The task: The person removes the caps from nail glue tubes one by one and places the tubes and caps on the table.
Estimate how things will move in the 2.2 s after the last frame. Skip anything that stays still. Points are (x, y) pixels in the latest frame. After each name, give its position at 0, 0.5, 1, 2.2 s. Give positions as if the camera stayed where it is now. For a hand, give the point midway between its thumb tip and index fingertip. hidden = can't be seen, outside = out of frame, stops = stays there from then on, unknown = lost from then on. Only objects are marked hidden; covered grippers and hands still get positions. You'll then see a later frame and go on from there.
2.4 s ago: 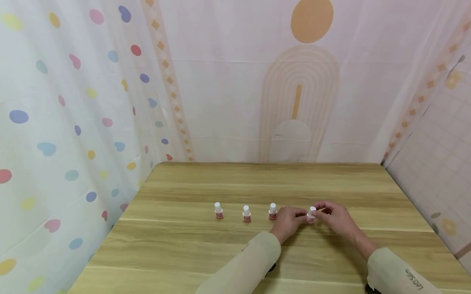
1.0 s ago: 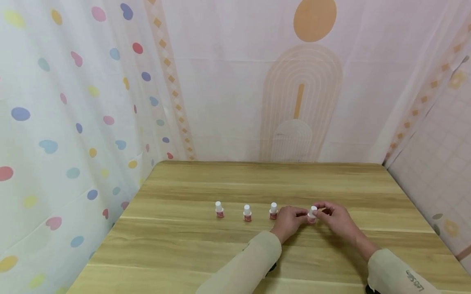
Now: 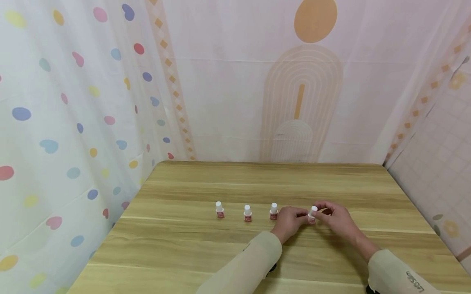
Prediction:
white glue cap with brush: (314, 209) (314, 209) (316, 206) (330, 207)
right hand: (300, 208) (300, 207) (301, 205) (318, 203)

